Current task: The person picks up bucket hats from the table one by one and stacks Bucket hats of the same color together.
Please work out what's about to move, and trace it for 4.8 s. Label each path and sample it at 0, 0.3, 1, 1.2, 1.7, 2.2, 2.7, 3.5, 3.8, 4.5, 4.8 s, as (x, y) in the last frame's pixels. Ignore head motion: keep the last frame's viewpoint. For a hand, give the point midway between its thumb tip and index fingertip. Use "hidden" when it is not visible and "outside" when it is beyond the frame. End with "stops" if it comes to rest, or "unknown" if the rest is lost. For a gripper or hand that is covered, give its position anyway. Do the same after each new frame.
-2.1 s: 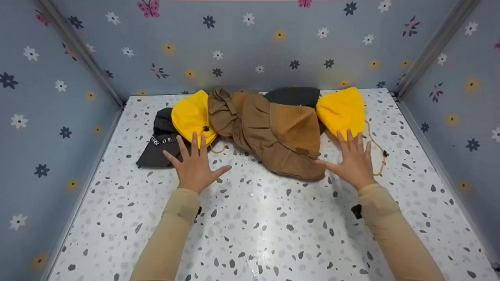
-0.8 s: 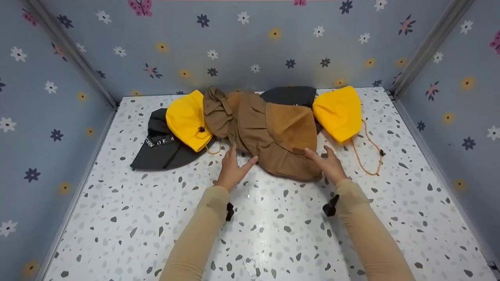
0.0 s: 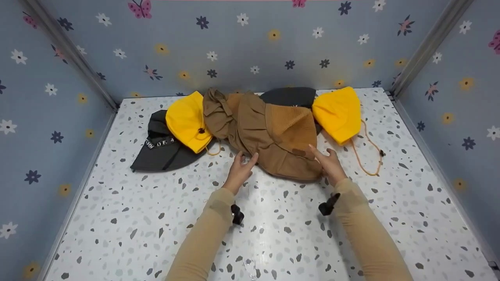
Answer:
brown ruffled bucket hat: (277, 138) (278, 139) (278, 140) (277, 139) (277, 138) (277, 138) (279, 141) (281, 145) (282, 147) (280, 150) (280, 151)
left hand: (243, 149) (244, 150) (249, 155) (248, 155) (248, 152) (250, 149) (254, 144) (247, 133) (242, 133) (249, 137) (251, 145)
right hand: (315, 144) (313, 146) (303, 150) (298, 150) (293, 152) (295, 151) (296, 154) (299, 158) (301, 161) (299, 164) (302, 165)

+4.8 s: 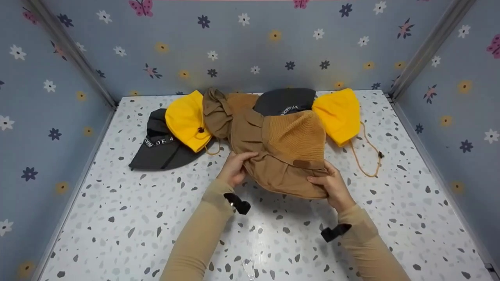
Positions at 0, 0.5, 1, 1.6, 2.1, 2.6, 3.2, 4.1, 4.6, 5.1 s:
brown ruffled bucket hat: (280, 151) (277, 153) (270, 149) (266, 147) (267, 148) (269, 151) (267, 159) (258, 171) (247, 180) (233, 191)
left hand: (250, 145) (247, 148) (242, 146) (242, 148) (244, 149) (229, 142) (211, 142) (196, 145) (189, 157) (179, 169)
right hand: (301, 165) (303, 163) (313, 152) (308, 155) (306, 156) (307, 158) (308, 158) (300, 161) (288, 169) (274, 178)

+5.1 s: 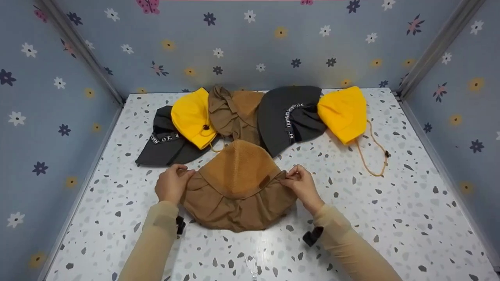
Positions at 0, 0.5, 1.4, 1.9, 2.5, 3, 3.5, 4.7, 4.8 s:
brown ruffled bucket hat: (237, 188) (224, 198) (217, 199) stops
left hand: (184, 166) (169, 176) (159, 184) (157, 183) (166, 178) (183, 172) (202, 184) (204, 206) (205, 206)
right hand: (278, 176) (269, 182) (263, 188) stops

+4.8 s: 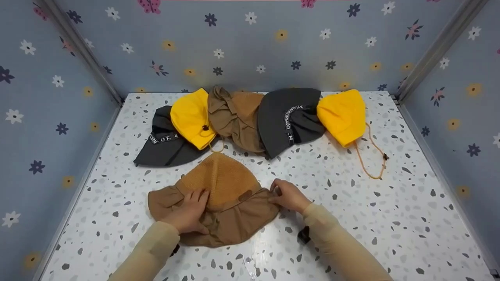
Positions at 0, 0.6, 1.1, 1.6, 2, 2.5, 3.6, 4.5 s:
dark gray lettered bucket hat: (287, 120) (287, 120) (287, 120) (287, 120) (287, 120) (287, 120) (292, 126) (292, 130)
left hand: (204, 207) (223, 182) (242, 163) (259, 154) (264, 147) (266, 146) (279, 158) (263, 148)
right hand: (264, 192) (263, 193) (263, 192) (264, 192) (263, 192) (264, 192) (280, 146) (288, 146)

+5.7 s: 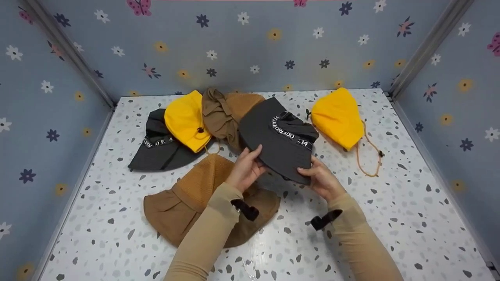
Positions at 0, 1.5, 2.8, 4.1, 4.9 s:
dark gray lettered bucket hat: (278, 140) (265, 127) (279, 142) (293, 154) (301, 164)
left hand: (255, 139) (253, 143) (273, 159) (264, 158) (259, 159)
right hand: (290, 157) (306, 147) (296, 150) (324, 159) (337, 163)

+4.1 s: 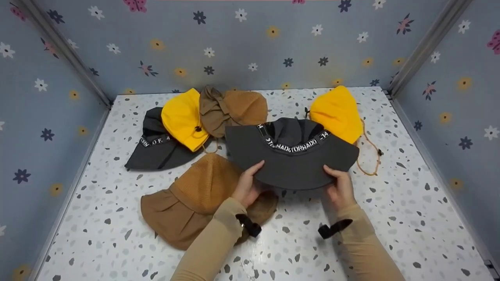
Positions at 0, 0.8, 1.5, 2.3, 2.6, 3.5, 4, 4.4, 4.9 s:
dark gray lettered bucket hat: (291, 153) (300, 163) (315, 175) (328, 190) (323, 191) stops
left hand: (262, 157) (257, 158) (257, 155) (265, 169) (263, 170) (261, 173) (263, 172) stops
right hand: (323, 158) (335, 162) (360, 167) (371, 179) (365, 180) (367, 184) (367, 185) (360, 185) (357, 186)

